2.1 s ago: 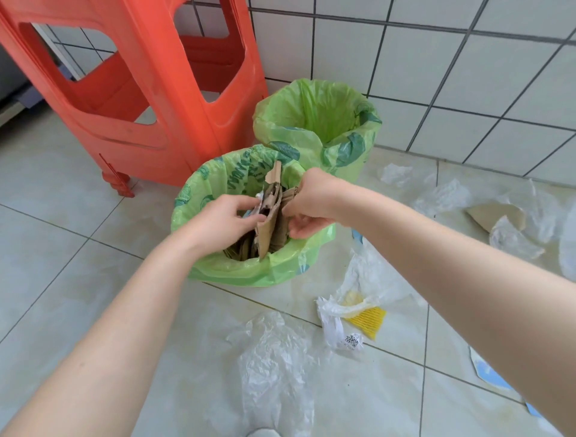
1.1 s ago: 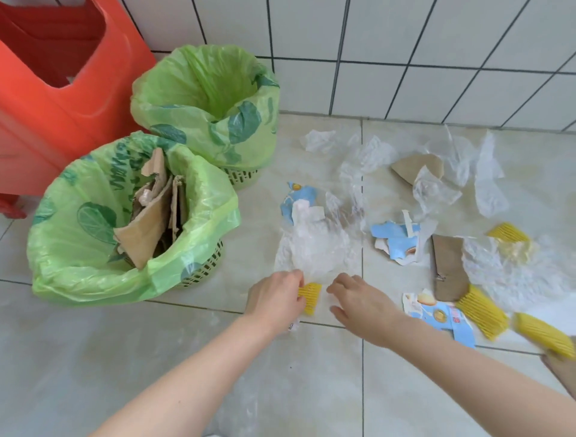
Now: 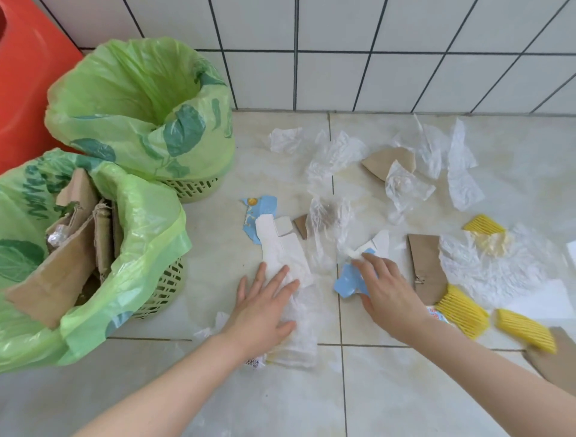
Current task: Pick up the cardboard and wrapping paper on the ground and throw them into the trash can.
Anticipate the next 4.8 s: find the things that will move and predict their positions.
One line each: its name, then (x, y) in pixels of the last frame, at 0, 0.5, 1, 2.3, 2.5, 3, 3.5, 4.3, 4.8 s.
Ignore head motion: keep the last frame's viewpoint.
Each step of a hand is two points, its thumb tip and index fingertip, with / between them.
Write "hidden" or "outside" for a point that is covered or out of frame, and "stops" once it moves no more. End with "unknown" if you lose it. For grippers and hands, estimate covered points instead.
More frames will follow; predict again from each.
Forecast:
white torn carton piece: (283, 249) (287, 254) (299, 257) (277, 228) (276, 233) (309, 202) (361, 247) (333, 240) (332, 240)
blue and white torn carton piece: (356, 273) (364, 284) (367, 295) (357, 262) (358, 262) (396, 247) (423, 288) (436, 263) (421, 271)
small blue carton scrap: (257, 214) (257, 214) (263, 218) hidden hidden (280, 185) (340, 223) (313, 213) (309, 215)
rectangular brown cardboard piece: (427, 266) (427, 266) (427, 266) (427, 266) (427, 266) (427, 266) (427, 266) (427, 266) (451, 300)
left hand: (294, 317)/(297, 278) (288, 247)/(254, 214) (292, 250)/(282, 242) (276, 233)/(254, 214) (277, 235)/(249, 214) (305, 198)/(301, 196) (355, 238)/(341, 240) (326, 228)/(314, 218) (326, 232)/(322, 230)
right hand: (371, 301)/(356, 264) (394, 322)/(364, 284) (376, 322)/(354, 273) (382, 261)/(377, 241) (380, 263)/(381, 233) (414, 244)/(418, 223) (445, 288)/(446, 266) (459, 263)/(463, 245) (434, 277)/(446, 243)

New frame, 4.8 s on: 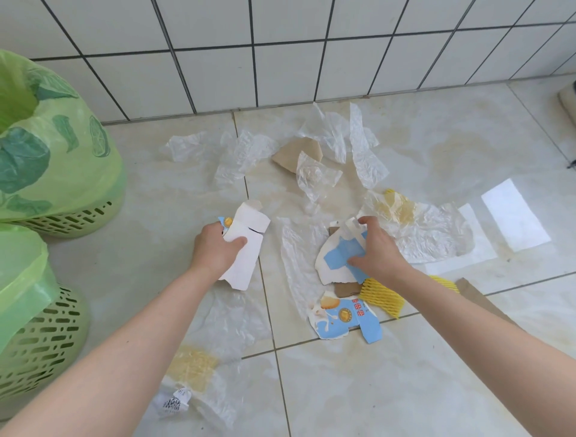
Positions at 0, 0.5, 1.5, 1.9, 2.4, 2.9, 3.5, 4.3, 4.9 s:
white torn carton piece: (246, 245) (228, 243) (290, 290) (324, 324) (328, 333) (332, 334) (330, 341) (330, 346) (286, 270)
blue and white torn carton piece: (342, 255) (314, 256) (373, 261) (410, 354) (425, 350) (467, 344) (458, 354) (456, 347) (359, 215)
small blue carton scrap: (225, 223) (200, 223) (265, 260) (325, 294) hidden hidden hidden hidden (271, 231)
blue printed carton piece: (345, 317) (345, 317) (345, 317) (365, 325) (347, 306) (355, 311) (360, 315) (353, 320) (308, 276)
rectangular brown cardboard piece: (346, 287) (325, 290) (377, 304) (448, 399) (474, 388) (514, 388) (507, 395) (528, 407) (379, 258)
long brown cardboard piece: (481, 302) (481, 302) (481, 302) (481, 302) (481, 302) (551, 370) outside outside (404, 274)
left hand: (241, 237)/(237, 236) (226, 234)/(221, 231) (294, 280)/(288, 275) (321, 314)/(321, 297) (317, 318)/(322, 297) (316, 316)/(324, 294) (320, 321)/(324, 304) (316, 326)/(320, 311) (292, 255)/(282, 243)
right hand: (353, 259)/(358, 224) (325, 259)/(330, 229) (381, 268)/(397, 232) (426, 355)/(412, 313) (440, 343)/(434, 325) (490, 336)/(484, 315) (470, 350)/(474, 325) (471, 340)/(474, 319) (374, 214)/(387, 205)

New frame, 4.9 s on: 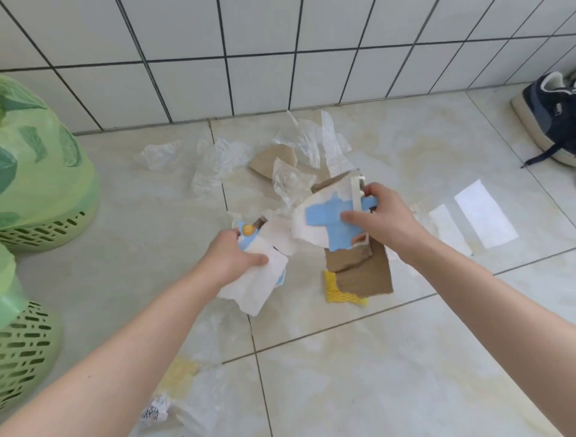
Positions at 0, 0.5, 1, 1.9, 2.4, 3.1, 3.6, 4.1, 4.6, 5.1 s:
white torn carton piece: (263, 272) (218, 240) (216, 242) (222, 246) (219, 247) (221, 235) (207, 244) (205, 234) (243, 188) (247, 192)
blue and white torn carton piece: (330, 216) (324, 207) (273, 166) (289, 184) (275, 207) (288, 194) (261, 203) (296, 179) (285, 185) (282, 188)
small blue carton scrap: (247, 234) (188, 215) (186, 225) (197, 226) (195, 225) (188, 217) (174, 228) (172, 218) (227, 165) (234, 165)
blue printed carton piece: (281, 275) (239, 236) (237, 238) (241, 244) (239, 245) (244, 226) (230, 238) (227, 229) hidden hidden
small brown cardboard scrap: (260, 223) (197, 200) (194, 210) (205, 212) (204, 211) (194, 202) (181, 213) (178, 203) (236, 154) (243, 156)
rectangular brown cardboard piece: (347, 255) (338, 236) (287, 196) (317, 203) (305, 217) (318, 211) (294, 217) (308, 217) (300, 217) (297, 221)
long brown cardboard piece: (362, 266) (350, 245) (293, 201) (328, 200) (317, 211) (329, 207) (303, 213) (308, 224) (301, 221) (298, 225)
rounded brown cardboard piece: (271, 160) (271, 160) (275, 156) (283, 150) (260, 174) (274, 160) (248, 169) hidden hidden hidden
small white paper scrap: hidden hidden hidden hidden hidden hidden hidden (244, 189) (255, 199) (265, 209)
left hand: (268, 257)/(259, 246) (219, 229)/(211, 221) (216, 234)/(208, 229) (222, 237)/(213, 231) (221, 237)/(214, 229) (223, 226)/(222, 219) (209, 237)/(206, 230) (206, 227)/(201, 222) (244, 182)/(239, 176) (249, 186)/(241, 177)
right hand: (344, 214)/(356, 205) (335, 202)/(342, 192) (280, 166)/(287, 154) (297, 178)/(302, 166) (281, 198)/(282, 184) (297, 186)/(304, 177) (268, 197)/(267, 183) (302, 184)/(302, 173) (295, 182)/(300, 174) (291, 186)/(299, 179)

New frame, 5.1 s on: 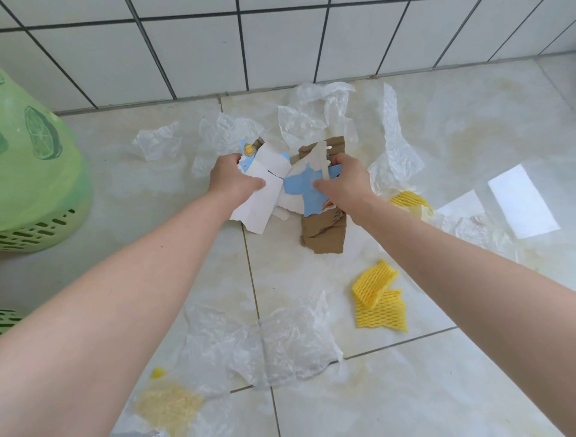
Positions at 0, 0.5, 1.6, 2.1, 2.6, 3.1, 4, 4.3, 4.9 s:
white torn carton piece: (263, 187) (273, 190) (93, 415) outside outside outside outside outside outside
blue and white torn carton piece: (305, 183) (312, 188) (214, 400) outside (224, 419) (215, 399) outside outside outside
small blue carton scrap: (248, 154) (248, 159) outside outside outside outside hidden hidden hidden
small brown cardboard scrap: (258, 143) (257, 145) outside outside outside outside hidden hidden hidden
rectangular brown cardboard piece: (322, 223) (318, 231) outside outside outside outside outside outside outside
long brown cardboard piece: (324, 232) (319, 239) (296, 434) outside outside (206, 340) outside outside outside
small white paper scrap: (284, 209) hidden outside outside outside outside outside hidden hidden
left hand: (266, 181)/(256, 169) (278, 185)/(269, 171) outside outside outside outside unknown
right hand: (317, 182)/(326, 172) (316, 189)/(325, 178) (232, 385)/(227, 362) outside/(210, 419) (238, 405)/(234, 380) (234, 384)/(222, 361) outside unknown

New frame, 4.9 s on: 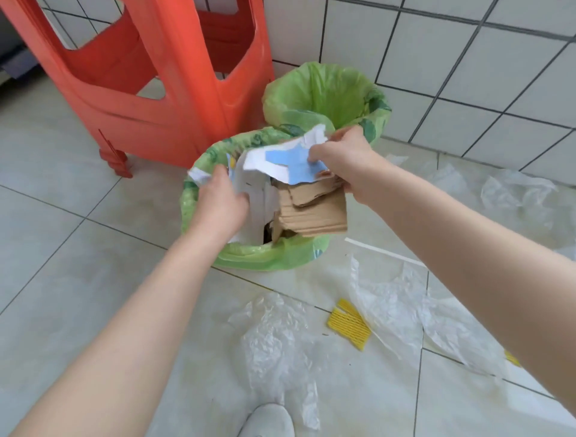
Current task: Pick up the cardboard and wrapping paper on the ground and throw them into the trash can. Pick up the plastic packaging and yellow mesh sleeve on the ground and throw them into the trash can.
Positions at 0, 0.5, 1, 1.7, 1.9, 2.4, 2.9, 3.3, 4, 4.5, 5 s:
white torn carton piece: (252, 203) (247, 176) (235, 184) (252, 193) (256, 197) (235, 197) stops
blue and white torn carton piece: (286, 160) (276, 176) (250, 174) (263, 195) (267, 202) hidden hidden hidden hidden hidden hidden
rectangular brown cardboard piece: (311, 191) (309, 184) (259, 177) hidden hidden hidden hidden hidden hidden hidden hidden
long brown cardboard piece: (312, 209) (328, 191) (283, 174) (279, 207) (277, 217) (271, 194) stops
crumpled clear plastic wrap: (275, 347) (275, 347) (275, 347) (275, 347) (275, 347) (275, 347) (275, 347) (260, 321) (219, 376) (185, 413) outside
small clear plastic scrap: (309, 405) (309, 405) (309, 405) (309, 405) (309, 405) (309, 405) (309, 405) (307, 355) (292, 391) (247, 357) (242, 364)
left hand: (242, 191)/(231, 177) (248, 198)/(242, 181) (225, 176)/(230, 168) (256, 203)/(257, 176) (252, 216)/(260, 184) (296, 247)/(304, 219) (279, 365)/(291, 346) (250, 357)/(254, 330) (202, 371)/(209, 365) outside/(189, 413) outside/(171, 434)
right hand: (309, 153)/(325, 142) (276, 158)/(287, 128) (263, 144)/(279, 134) (277, 175)/(271, 170) (281, 187)/(274, 192) (366, 257)/(350, 241) (367, 373)/(357, 351) (319, 396)/(307, 355) (302, 375)/(293, 351) (307, 367)/(310, 362) (283, 385)/(279, 344)

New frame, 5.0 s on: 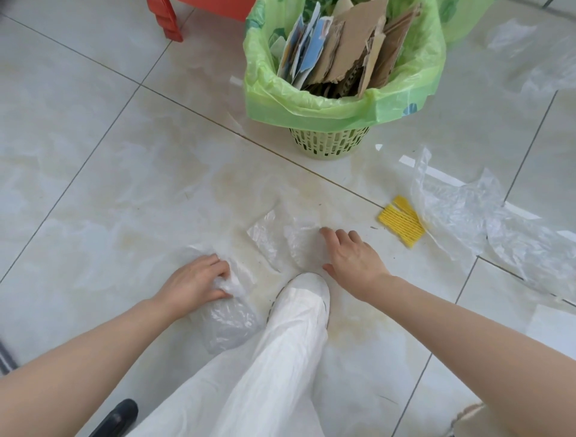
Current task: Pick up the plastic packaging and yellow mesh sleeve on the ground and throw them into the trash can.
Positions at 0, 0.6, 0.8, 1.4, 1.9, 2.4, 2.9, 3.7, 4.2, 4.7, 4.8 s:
crumpled clear plastic wrap: (227, 293) (262, 234) (292, 216) (306, 229) (334, 211) (380, 195) (476, 176) (512, 186) (479, 176) (483, 172) (478, 173)
small clear plastic scrap: (288, 239) (376, 255) (401, 249) (391, 245) (398, 266) (412, 265) (496, 270) (531, 244) outside outside outside
yellow mesh sleeve: (402, 221) (402, 221) (402, 221) (401, 217) (405, 222) (411, 224) (479, 248) (521, 228) (563, 266) outside outside
clear plastic bag: (455, 209) (455, 209) (455, 209) (455, 209) (455, 209) (455, 209) (455, 209) (509, 195) (493, 190) (480, 197) (474, 199)
left hand: (233, 295)/(225, 280) (237, 226)/(233, 235) (270, 206)/(261, 210) (287, 225)/(282, 210) (328, 207)/(318, 209) (367, 186)/(362, 184) (453, 174)/(468, 174) (504, 184)/(486, 176) (467, 174)/(475, 163) (463, 158)/(474, 154) (454, 160)/(465, 157)
right hand: (325, 263)/(325, 228) (400, 249)/(385, 240) (424, 252)/(408, 228) (413, 248)/(411, 220) (427, 260)/(413, 243) (436, 256)/(416, 234) (521, 261)/(499, 264) (555, 242)/(536, 240) outside outside outside

